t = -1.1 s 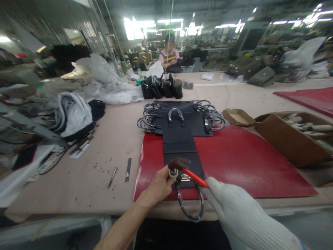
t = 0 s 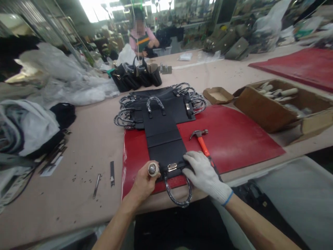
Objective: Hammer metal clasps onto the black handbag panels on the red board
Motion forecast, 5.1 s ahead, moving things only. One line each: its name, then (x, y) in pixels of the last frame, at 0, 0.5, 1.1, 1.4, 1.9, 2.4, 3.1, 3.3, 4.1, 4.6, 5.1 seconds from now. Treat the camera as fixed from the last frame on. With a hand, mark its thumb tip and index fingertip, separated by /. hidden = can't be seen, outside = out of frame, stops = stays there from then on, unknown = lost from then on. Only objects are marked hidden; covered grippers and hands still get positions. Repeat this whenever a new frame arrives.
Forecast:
punch with thick white wrapped handle: (153, 170) (144, 171) (152, 182) (137, 167) (170, 169) (171, 170) (174, 172) (174, 175) (173, 172) (173, 166) (176, 163)
left hand: (158, 173)/(159, 168) (152, 172)/(151, 168) (155, 176)/(154, 171) (148, 165)/(144, 163) (177, 167)/(176, 162) (178, 169)/(178, 164) (179, 170)/(181, 165) (178, 172)/(180, 166) (178, 171)/(179, 164) (178, 166)/(179, 161) (180, 165)/(182, 160)
right hand: (188, 166)/(185, 156) (188, 166)/(183, 155) (187, 170)/(182, 156) (187, 170)/(182, 156) (187, 170)/(184, 154) (187, 172)/(184, 154) (188, 171)/(184, 154) (187, 170)/(186, 153) (188, 168)/(188, 165) (189, 168)/(188, 164) (192, 169)/(190, 161)

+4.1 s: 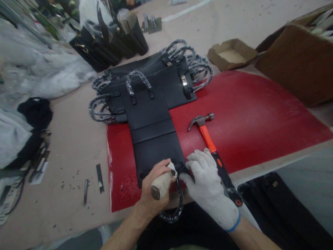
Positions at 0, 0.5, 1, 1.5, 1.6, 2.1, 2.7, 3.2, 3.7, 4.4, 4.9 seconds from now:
claw hammer with orange and black handle: (212, 149) (212, 149) (212, 149) (219, 149) (222, 149) (259, 200) (240, 170) (236, 168) (235, 164) (239, 166) (239, 167)
punch with thick white wrapped handle: (163, 183) (164, 173) (168, 175) (167, 177) (166, 176) (166, 178) (194, 218) (181, 222) (157, 174) (164, 176) (170, 172)
left hand: (171, 178)/(171, 171) (171, 172)/(173, 165) (173, 170)/(176, 164) (176, 170)/(177, 167) (176, 170)/(177, 169) (176, 170)/(176, 171) (183, 183)/(189, 180) (185, 194)/(188, 182) (171, 170)/(172, 165) (172, 171)/(172, 165) (176, 169)/(177, 162)
right hand: (186, 171)/(185, 169) (187, 171)/(185, 167) (191, 173)/(188, 163) (225, 164)/(220, 147) (224, 162)/(220, 150) (256, 207)/(238, 194) (233, 174)/(234, 181) (229, 168)/(230, 174) (229, 165)/(230, 174) (233, 167)/(233, 179) (232, 168)/(233, 180)

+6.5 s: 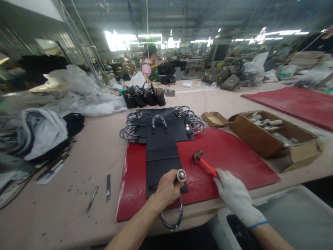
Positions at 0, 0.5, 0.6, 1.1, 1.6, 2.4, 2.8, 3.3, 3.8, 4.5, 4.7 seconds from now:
punch with thick white wrapped handle: (181, 176) (186, 190) (178, 182) (91, 181) (88, 184) stops
flat steel chisel: (108, 187) (108, 187) (108, 187) (108, 187) (108, 187) (108, 187) (108, 187) (108, 187) (108, 187) (106, 184) (115, 180)
left hand: (180, 184)/(182, 181) (183, 186)/(187, 183) (177, 182)/(179, 178) (94, 185)/(89, 190) (141, 184)/(141, 183) (146, 191)/(154, 195) (149, 194)/(157, 191) (151, 196)/(158, 193) (131, 186)/(136, 183) (110, 181)/(106, 186) (118, 177)/(113, 179)
right hand: (217, 176)/(216, 173) (184, 184)/(179, 174) (184, 185)/(179, 174) (184, 187)/(178, 174) (182, 185)/(177, 178) (180, 187)/(176, 191) (183, 183)/(174, 175) (184, 185)/(176, 179) stops

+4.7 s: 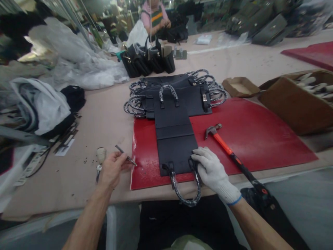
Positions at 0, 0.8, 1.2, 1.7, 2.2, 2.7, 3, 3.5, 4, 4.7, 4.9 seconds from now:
claw hammer with orange and black handle: (229, 151) (229, 151) (229, 151) (229, 151) (229, 151) (232, 150) (243, 150) (242, 172) (313, 169) (233, 152) (233, 152)
flat steel chisel: (126, 156) (169, 161) (170, 162) (173, 163) (178, 162) (178, 160) (179, 160) (179, 159) (180, 159) (179, 161) (178, 163)
left hand: (129, 154)/(124, 154) (170, 162)/(169, 159) (172, 163)/(170, 160) (173, 164)/(174, 160) (178, 164)/(181, 161) stops
right hand: (201, 162)/(192, 158) (201, 163)/(192, 157) (201, 164)/(191, 157) (201, 164)/(191, 158) (209, 163)/(200, 154) (240, 161)/(238, 152) (241, 153)/(235, 153) (240, 176)/(238, 181) (257, 172)/(244, 167) (214, 155)/(215, 146) (193, 164)/(191, 151)

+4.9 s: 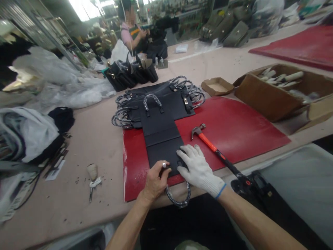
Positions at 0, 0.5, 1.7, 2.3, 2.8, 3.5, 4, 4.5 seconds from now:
claw hammer with orange and black handle: (214, 149) (214, 149) (214, 149) (214, 149) (214, 149) (216, 145) (216, 167) (234, 168)
flat steel chisel: (165, 166) (163, 173) (164, 167) (167, 165) (167, 163) (172, 162) stops
right hand: (181, 165)/(178, 153) (181, 166)/(177, 152) (181, 166)/(177, 152) (182, 166)/(177, 152) (209, 154)/(211, 144) (215, 147)/(211, 149) (214, 173)/(213, 176) (221, 174)/(218, 176)

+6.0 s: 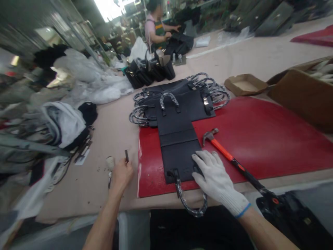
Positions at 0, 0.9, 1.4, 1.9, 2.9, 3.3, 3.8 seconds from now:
flat steel chisel: (127, 158) (130, 164) stops
thin round steel punch: (109, 183) (110, 182) (110, 182) (107, 179) (178, 163) stops
left hand: (130, 162)/(129, 161) (116, 177)/(112, 180) (113, 180)/(110, 182) (113, 177)/(108, 176) (179, 163)/(181, 163) stops

